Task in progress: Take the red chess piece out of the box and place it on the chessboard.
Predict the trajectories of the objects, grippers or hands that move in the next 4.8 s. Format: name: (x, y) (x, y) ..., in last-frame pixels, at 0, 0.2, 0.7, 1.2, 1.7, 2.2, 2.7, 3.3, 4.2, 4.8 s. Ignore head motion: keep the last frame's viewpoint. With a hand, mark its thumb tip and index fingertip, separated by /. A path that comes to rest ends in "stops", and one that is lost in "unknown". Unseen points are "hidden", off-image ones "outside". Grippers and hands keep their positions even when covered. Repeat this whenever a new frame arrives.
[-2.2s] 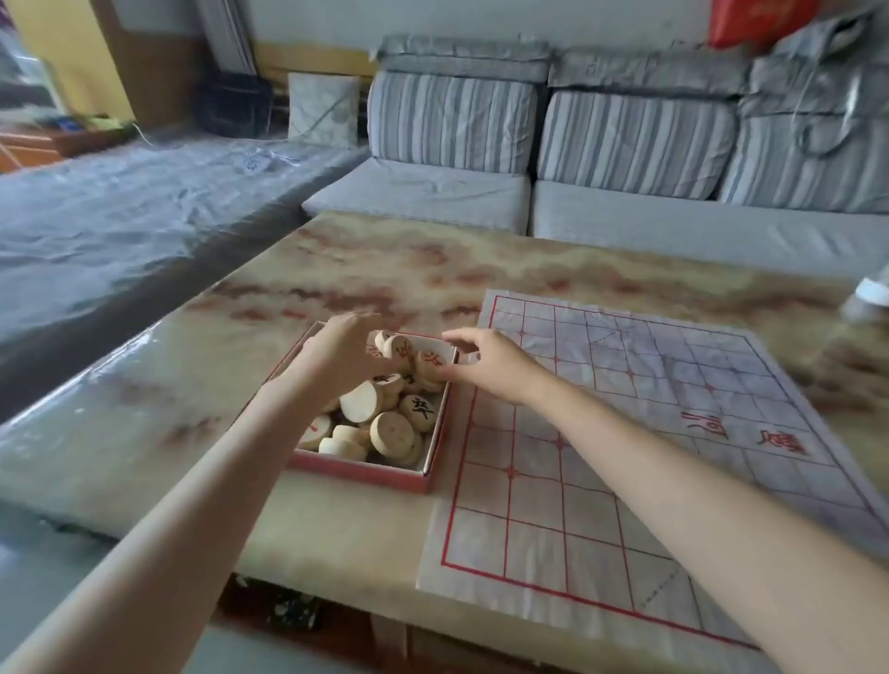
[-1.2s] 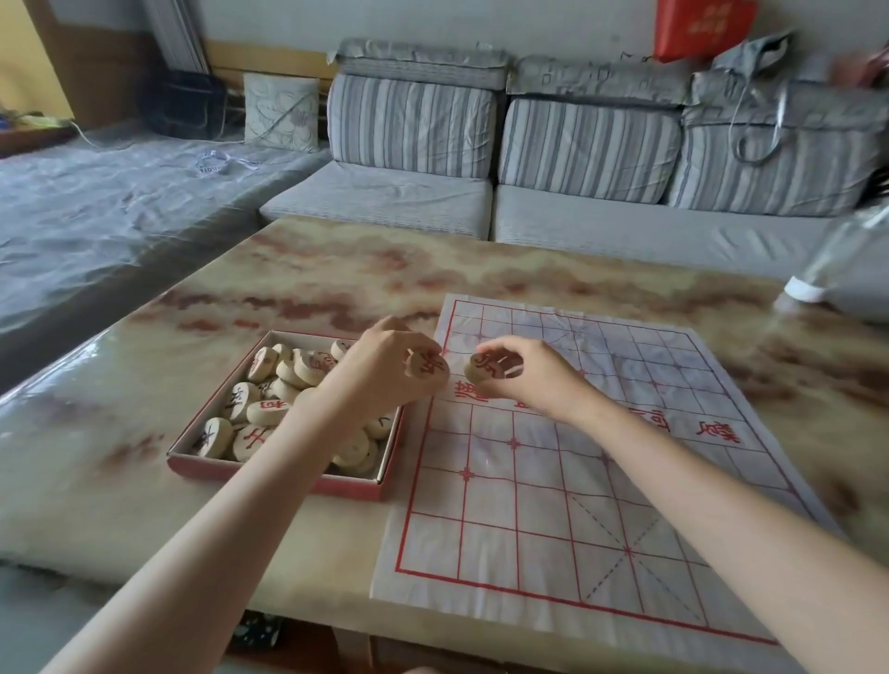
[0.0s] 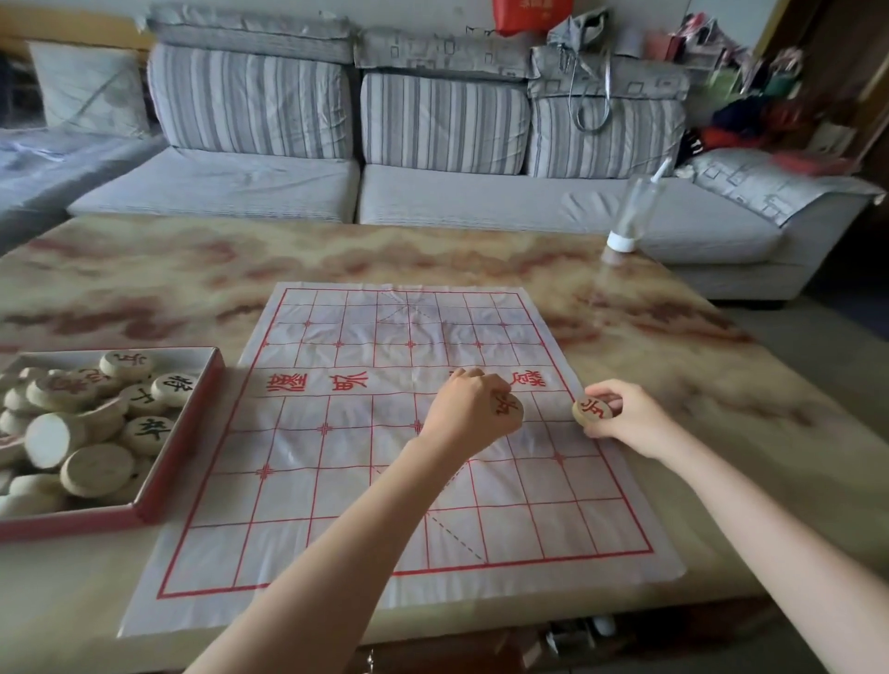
wooden red soldier piece: (126, 363) (126, 363) (126, 363) (126, 363) (126, 363) (122, 361) (153, 350) (351, 360) (409, 418) (406, 418)
wooden red elephant piece: (72, 385) (72, 385) (72, 385) (67, 384) (63, 384) (58, 383) (61, 376) (244, 390) (365, 478) (537, 532)
left hand: (516, 407)/(510, 384) (517, 417)/(508, 391) (457, 395)/(455, 371) (161, 357)/(178, 334) (73, 397)/(85, 383) (62, 392)/(65, 360) (82, 392)/(58, 347) (266, 405)/(247, 368) (384, 498)/(370, 451) (567, 561)/(543, 496)
right hand: (584, 441)/(584, 399) (578, 437)/(576, 399) (511, 398)/(510, 365) (281, 389)/(284, 359) (95, 417)/(108, 390) (98, 358)/(149, 340) (119, 355)/(165, 331) (324, 378)/(347, 346) (401, 431)/(412, 386) (576, 471)/(566, 444)

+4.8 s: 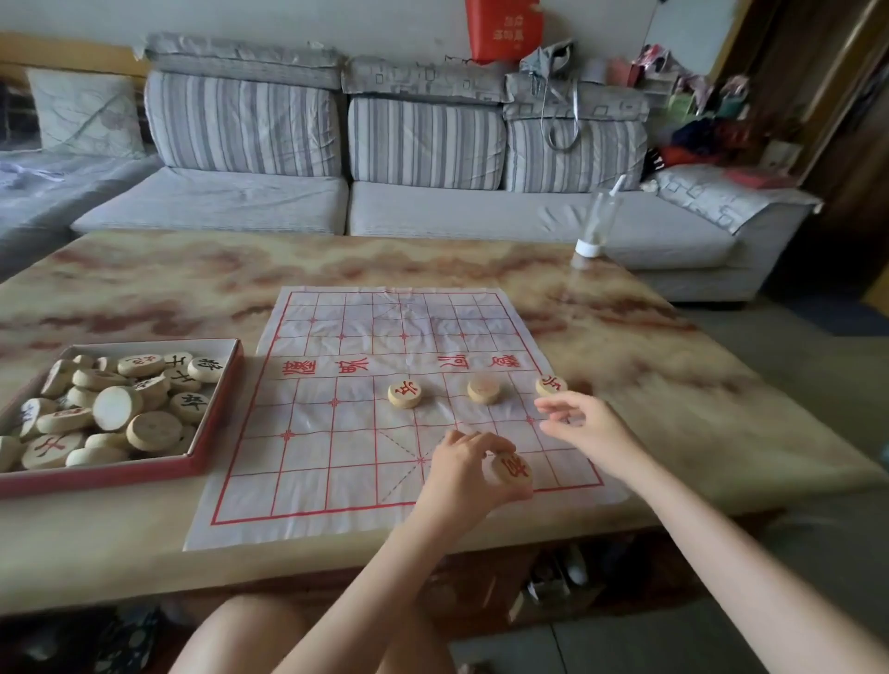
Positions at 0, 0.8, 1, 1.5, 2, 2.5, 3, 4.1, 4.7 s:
wooden red horse piece: (115, 407) (115, 407) (115, 407) (115, 407) (115, 407) (93, 420) (98, 420) (324, 415) (535, 454)
wooden red chariot piece: (154, 431) (154, 431) (154, 431) (154, 431) (154, 431) (154, 429) (193, 425) (401, 415) (603, 467)
left hand: (532, 485)/(514, 442) (494, 456)/(482, 424) (428, 420)/(426, 391) (205, 401)/(213, 376) (125, 402)/(132, 364) (117, 424)/(102, 398) (125, 430)/(108, 409) (345, 434)/(328, 391) (560, 479)/(546, 435)
right hand: (540, 424)/(533, 404) (534, 444)/(526, 418) (495, 434)/(488, 408) (339, 419)/(333, 390) (180, 437)/(182, 402) (124, 442)/(121, 415) (169, 450)/(171, 402) (378, 440)/(383, 393) (588, 494)/(591, 459)

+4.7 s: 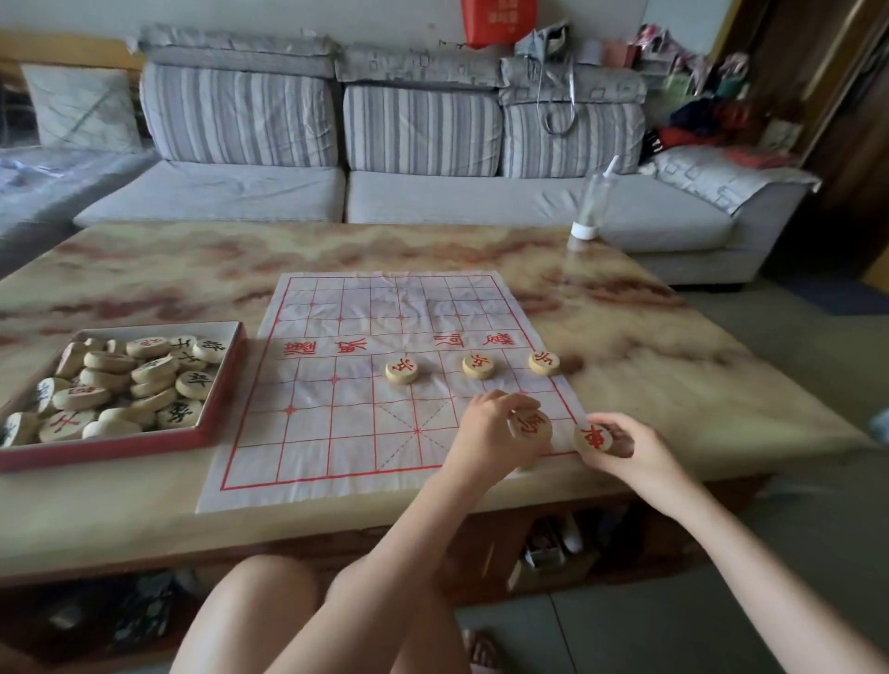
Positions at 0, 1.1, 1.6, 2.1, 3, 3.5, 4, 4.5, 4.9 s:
wooden red horse piece: (528, 425) (552, 444) stops
wooden red advisor piece: (68, 424) (68, 424) (68, 424) (68, 424) (72, 425) (70, 421) (72, 418) (129, 379) (235, 403)
wooden red elephant piece: (81, 396) (81, 396) (81, 396) (81, 396) (81, 396) (75, 396) (83, 381) (212, 353) (334, 431)
left hand: (549, 443)/(537, 403) (571, 448)/(555, 402) (459, 395)/(462, 369) (207, 386)/(223, 364) (87, 417)/(43, 390) (80, 409)/(48, 378) (86, 408)/(40, 372) (146, 378)/(127, 354) (249, 408)/(238, 377)
right hand: (578, 459)/(581, 427) (575, 449)/(576, 409) (485, 415)/(483, 376) (308, 393)/(304, 363) (92, 375)/(70, 363) (78, 389)/(62, 379) (68, 397)/(59, 358) (189, 377)/(186, 340) (309, 462)/(304, 413)

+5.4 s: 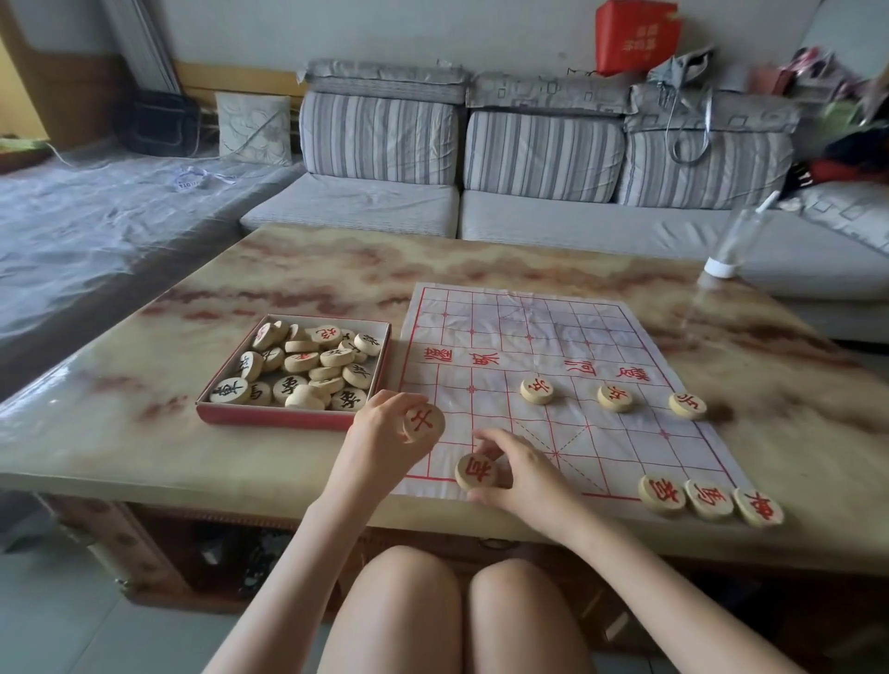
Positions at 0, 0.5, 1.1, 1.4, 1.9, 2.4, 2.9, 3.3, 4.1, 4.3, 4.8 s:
wooden red advisor piece: (422, 421) (474, 434) (523, 480) stops
wooden red general piece: (306, 399) (306, 399) (306, 399) (306, 399) (306, 399) (306, 399) (294, 396) (274, 390) (252, 389) (263, 386) (291, 381)
wooden red advisor piece: hidden hidden hidden hidden (328, 384) (321, 382) (315, 380) (310, 375) (301, 366) (330, 359) (368, 359)
left hand: (438, 431)/(428, 400) (487, 446)/(481, 410) (548, 495)/(539, 446) (549, 495)/(538, 444) (427, 416)/(429, 390) (316, 388)/(314, 371) (325, 392)/(293, 389) (301, 387)/(279, 370) (268, 395)/(247, 362) (276, 393)/(255, 361) (307, 388)/(289, 354)
right hand: (464, 492)/(469, 429) (532, 453)/(535, 415) (579, 462)/(576, 432) (571, 460)/(567, 431) (527, 433)/(517, 405) (414, 396)/(406, 376) (338, 383)/(320, 370) (312, 396)/(302, 381) (321, 366)/(309, 354) (350, 359)/(336, 350) (374, 378)/(366, 339)

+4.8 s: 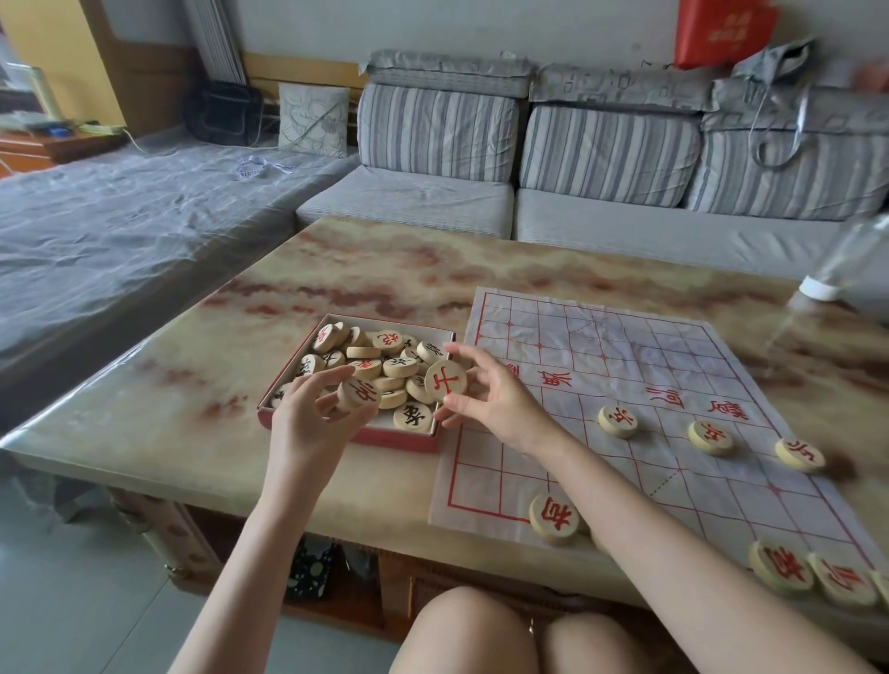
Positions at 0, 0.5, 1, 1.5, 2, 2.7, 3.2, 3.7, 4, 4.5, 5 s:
wooden red general piece: (358, 395) (404, 397) (513, 437) (641, 501) (672, 541) stops
wooden red advisor piece: (444, 379) (491, 395) (651, 463) (755, 552) (737, 558) (729, 556) stops
left hand: (375, 404)/(357, 366) (421, 412)/(406, 368) (537, 461)/(520, 403) (666, 527)/(649, 472) (712, 567)/(682, 503) (713, 577)/(675, 511) (663, 500)/(653, 464) (536, 426)/(541, 401) (421, 401)/(431, 379) (376, 366)/(352, 352) (376, 365)/(346, 341)
right hand: (445, 398)/(440, 355) (474, 428)/(483, 376) (628, 487)/(630, 434) (732, 578)/(725, 514) (721, 571)/(713, 515) (709, 567)/(702, 507) (691, 539)/(679, 480) (601, 461)/(590, 425) (486, 417)/(475, 393) (402, 368)/(389, 356) (349, 348)/(361, 346)

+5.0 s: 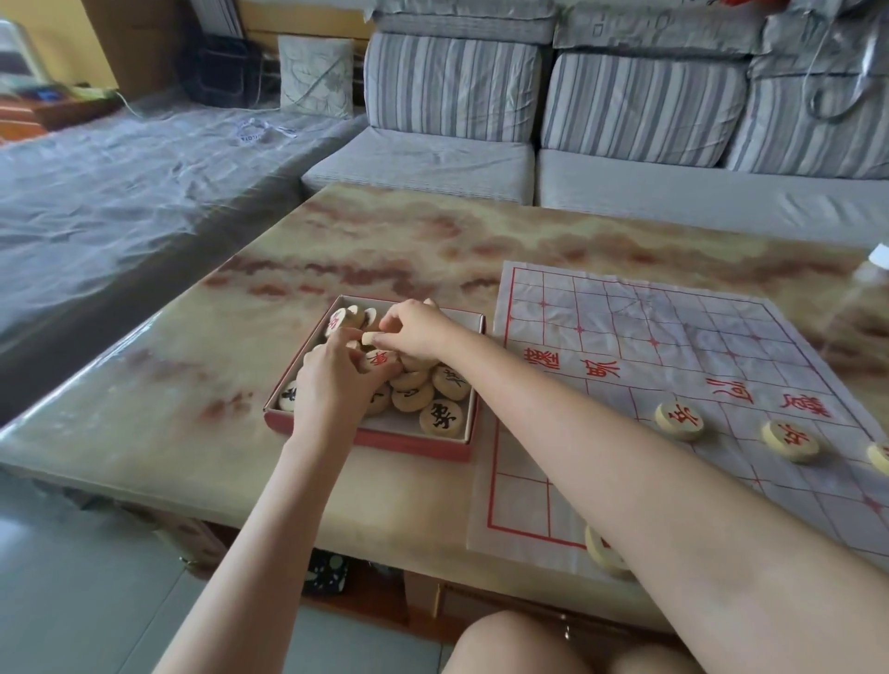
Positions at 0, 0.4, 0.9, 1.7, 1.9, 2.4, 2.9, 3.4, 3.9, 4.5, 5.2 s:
wooden red chariot piece: (378, 361) (366, 372) (367, 378) (440, 410) (465, 435) (489, 519) stops
wooden red horse piece: (376, 339) (378, 344) (383, 337) (502, 378) (519, 409) (558, 522) (554, 533) stops
wooden red soldier piece: (340, 321) (340, 321) (340, 321) (340, 321) (340, 321) (340, 321) (340, 321) (340, 321) (340, 321) (346, 320) (415, 317)
wooden red cannon piece: (412, 325) (412, 325) (412, 325) (412, 325) (412, 325) (412, 325) (412, 325) (412, 325) (412, 325) (403, 321) (484, 319)
left hand: (399, 358)/(363, 329) (389, 380)/(367, 356) (390, 384)/(368, 354) (467, 425)/(447, 377) (494, 455)/(473, 402) (521, 541)/(500, 479) (515, 536)/(495, 478) (450, 420)/(445, 398) (359, 349)/(361, 319) (351, 315)/(343, 300) (436, 327)/(426, 296)
right hand: (366, 337)/(380, 332) (370, 339)/(377, 339) (372, 353)/(378, 314) (490, 403)/(489, 353) (506, 434)/(505, 381) (548, 550)/(542, 489) (541, 563)/(536, 492) (532, 447)/(521, 418) (441, 348)/(436, 332) (402, 319)/(410, 300) (467, 335)/(476, 303)

